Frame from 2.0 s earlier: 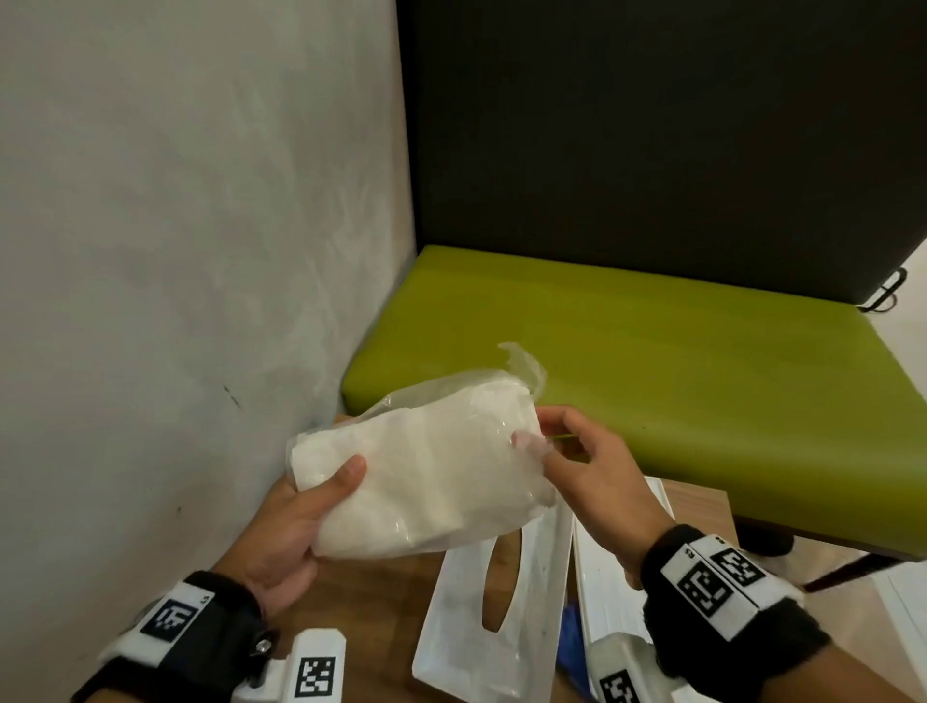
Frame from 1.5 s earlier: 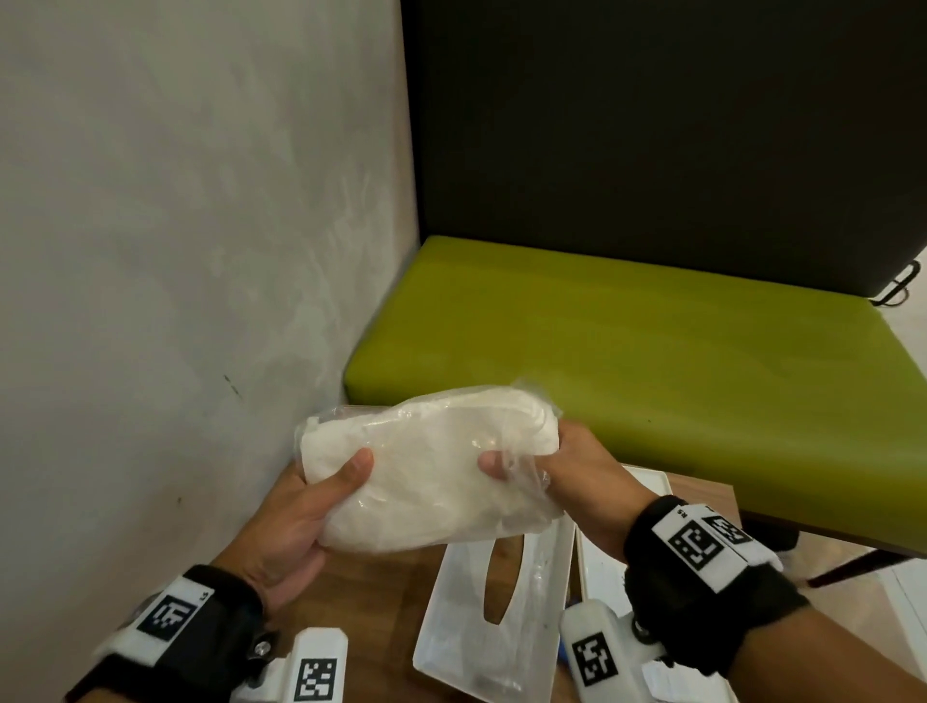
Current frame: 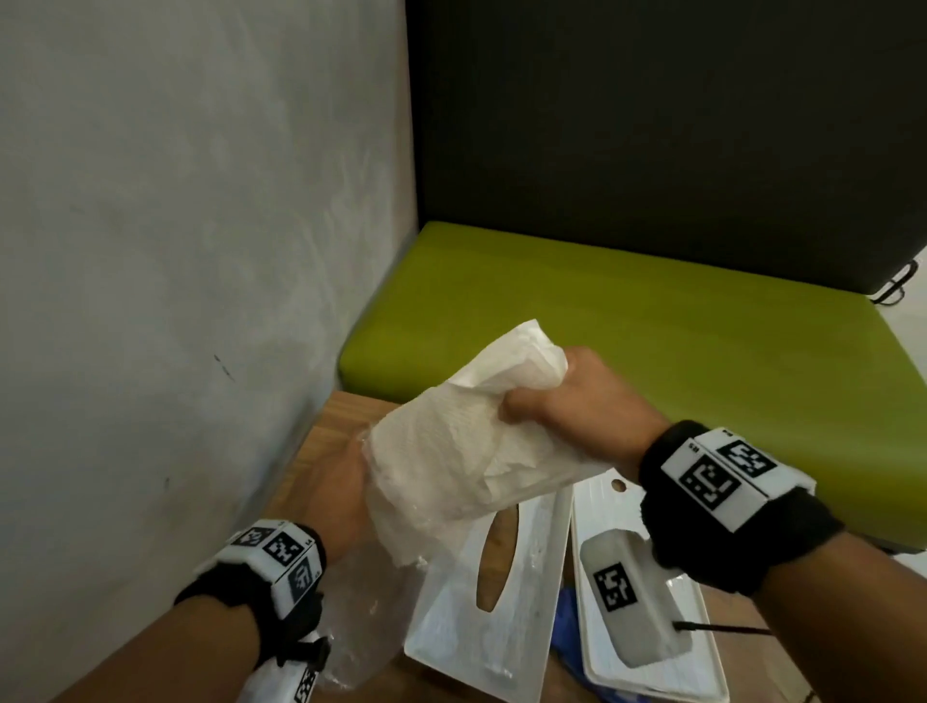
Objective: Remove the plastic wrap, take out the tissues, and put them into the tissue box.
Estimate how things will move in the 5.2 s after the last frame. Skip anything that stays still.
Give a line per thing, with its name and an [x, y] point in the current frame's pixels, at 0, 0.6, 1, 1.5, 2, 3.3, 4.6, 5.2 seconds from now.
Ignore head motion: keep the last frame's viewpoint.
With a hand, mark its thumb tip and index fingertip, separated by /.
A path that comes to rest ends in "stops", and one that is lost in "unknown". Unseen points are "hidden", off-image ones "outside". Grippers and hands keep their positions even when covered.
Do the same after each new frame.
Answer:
stack of white tissues: [471, 442] [477, 438] [484, 406] [460, 428] [468, 457] [463, 462] [431, 506] [416, 505]
clear plastic wrap: [369, 602] [305, 524] stops
white slotted tissue box cover: [492, 580] [492, 580] [492, 580] [492, 580] [492, 580] [492, 580] [520, 577] [506, 583]
left hand: [362, 485]/[361, 449] [482, 450]/[503, 338] [493, 417]/[492, 369] [454, 387]/[447, 362] [453, 436]/[458, 410] [471, 437]/[461, 397] [448, 504]/[442, 462] [430, 493]/[431, 462]
right hand: [497, 409]/[501, 402] [496, 413]/[497, 402] [544, 275]/[504, 302] [525, 465]/[497, 448] [557, 415]/[522, 413] [473, 483]/[493, 418] [511, 497]/[530, 468] [482, 490]/[486, 511]

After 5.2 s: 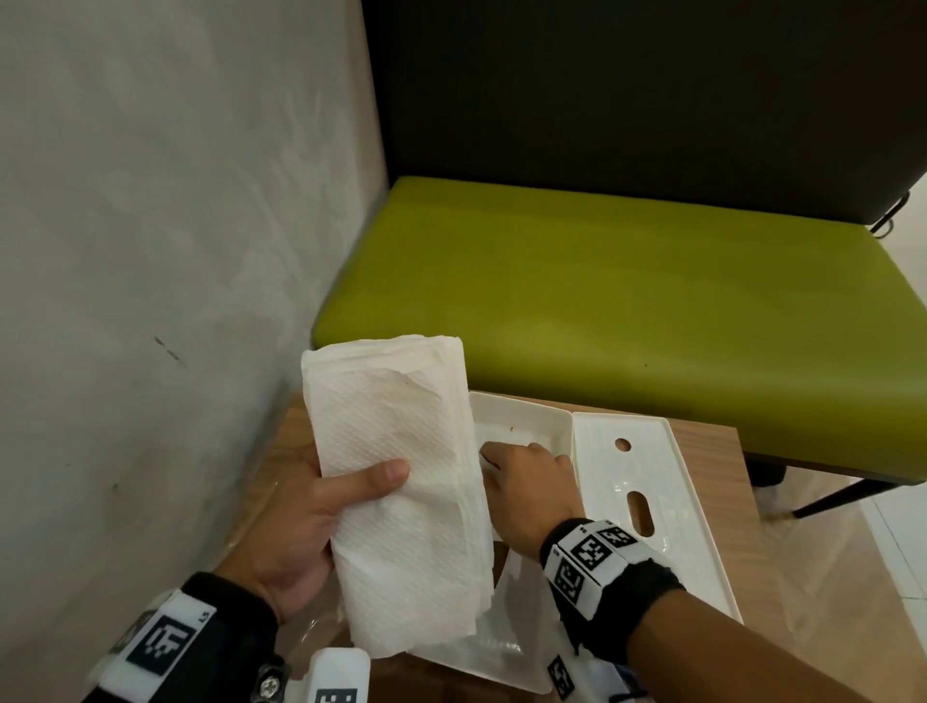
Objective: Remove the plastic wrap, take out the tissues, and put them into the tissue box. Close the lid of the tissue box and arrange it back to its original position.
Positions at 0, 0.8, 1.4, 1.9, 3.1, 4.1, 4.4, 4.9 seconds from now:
stack of white tissues: [401, 493] [450, 503] [516, 517] [505, 501] [482, 510] [477, 524] hidden hidden
white slotted tissue box cover: [510, 558] [483, 531] [483, 531] [483, 531] [483, 531] [471, 535] [458, 662] [458, 662]
white tissue box base plate with holes: [642, 515] [642, 515] [642, 515] [642, 515] [648, 503] [618, 440] [501, 504] [482, 523]
left hand: [416, 479]/[416, 441] [433, 428]/[460, 417] [531, 471]/[522, 459] [509, 461]/[477, 434] [477, 527]/[475, 481] [435, 479]/[457, 476] [420, 502]/[436, 482] [405, 511]/[409, 498]
right hand: [478, 464]/[483, 487] [485, 451]/[468, 408] [542, 490]/[571, 446] [544, 499]/[552, 443] [528, 460]/[529, 439] [607, 408]/[578, 394] [549, 487]/[532, 471] [537, 524]/[533, 511]

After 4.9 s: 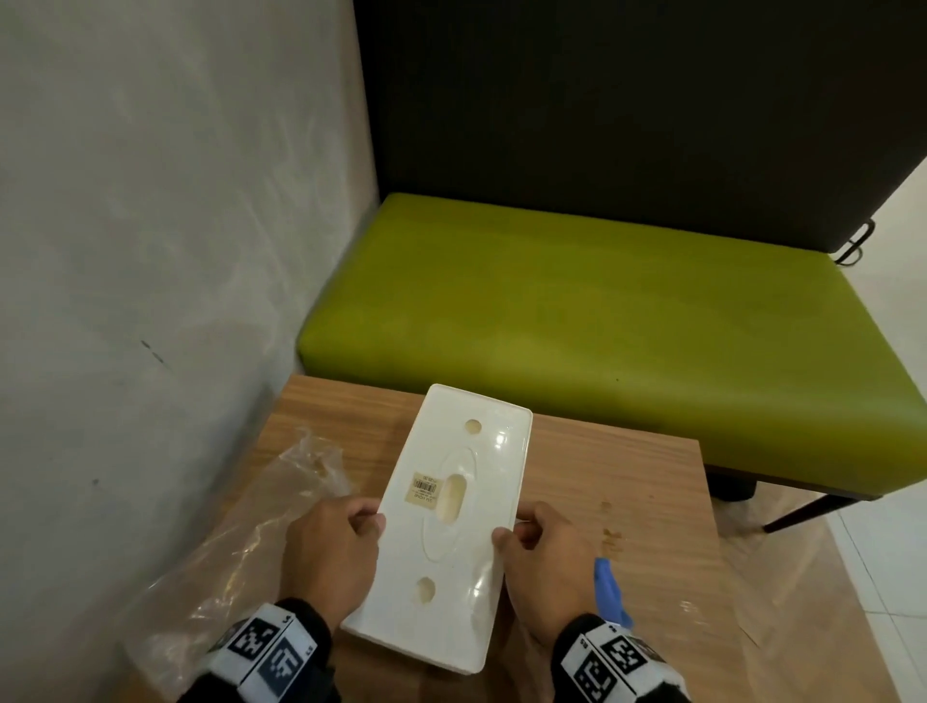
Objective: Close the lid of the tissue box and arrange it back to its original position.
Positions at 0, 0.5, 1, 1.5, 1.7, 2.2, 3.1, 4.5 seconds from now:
white slotted tissue box cover: [420, 655] hidden hidden hidden hidden hidden [446, 675] [513, 562]
left hand: [376, 512]/[382, 500] [367, 518]/[374, 511] [436, 508]/[417, 443] [439, 505]/[410, 438] [447, 504]/[439, 395] [470, 495]/[424, 410] [411, 532]/[402, 505] [522, 609]/[438, 507]
right hand: [502, 526]/[498, 513] [495, 527]/[496, 512] [459, 455]/[472, 400] [468, 438]/[475, 396] [476, 437]/[475, 390] [483, 433]/[480, 391] [495, 480]/[524, 430] [505, 412]/[567, 382]

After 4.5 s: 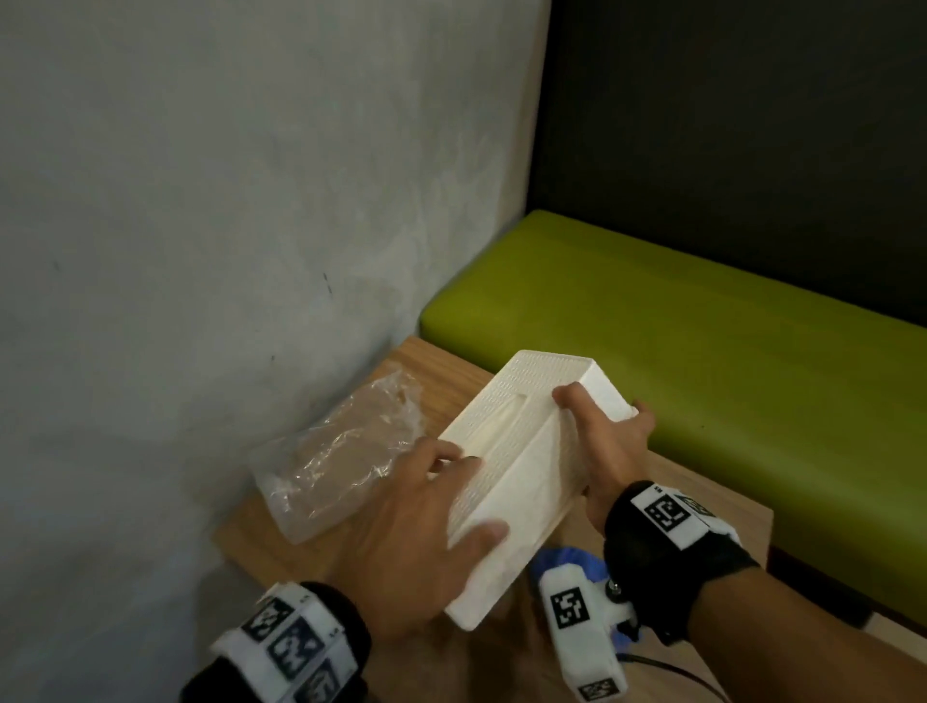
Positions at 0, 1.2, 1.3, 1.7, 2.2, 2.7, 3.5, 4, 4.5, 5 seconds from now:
stack of white tissues: hidden [483, 487] [486, 481] [485, 453] stops
white slotted tissue box cover: [519, 478] [501, 504] [505, 502] [469, 459] [470, 492] [483, 510] [500, 509] [498, 511] [501, 511] [508, 506]
left hand: [517, 523]/[482, 438] [424, 523]/[408, 519] [429, 520]/[413, 519] [385, 466]/[389, 479] [390, 495]/[399, 506] [423, 514]/[408, 519] [461, 520]/[437, 501] [518, 553]/[461, 436] [525, 557]/[462, 432] unknown
right hand: [555, 386]/[630, 393] [562, 432]/[572, 446] [569, 424]/[577, 434] [537, 374]/[557, 400] [541, 411]/[565, 429] [554, 426]/[562, 442] [559, 423]/[573, 451] [533, 429]/[536, 391] [536, 430]/[537, 393] unknown

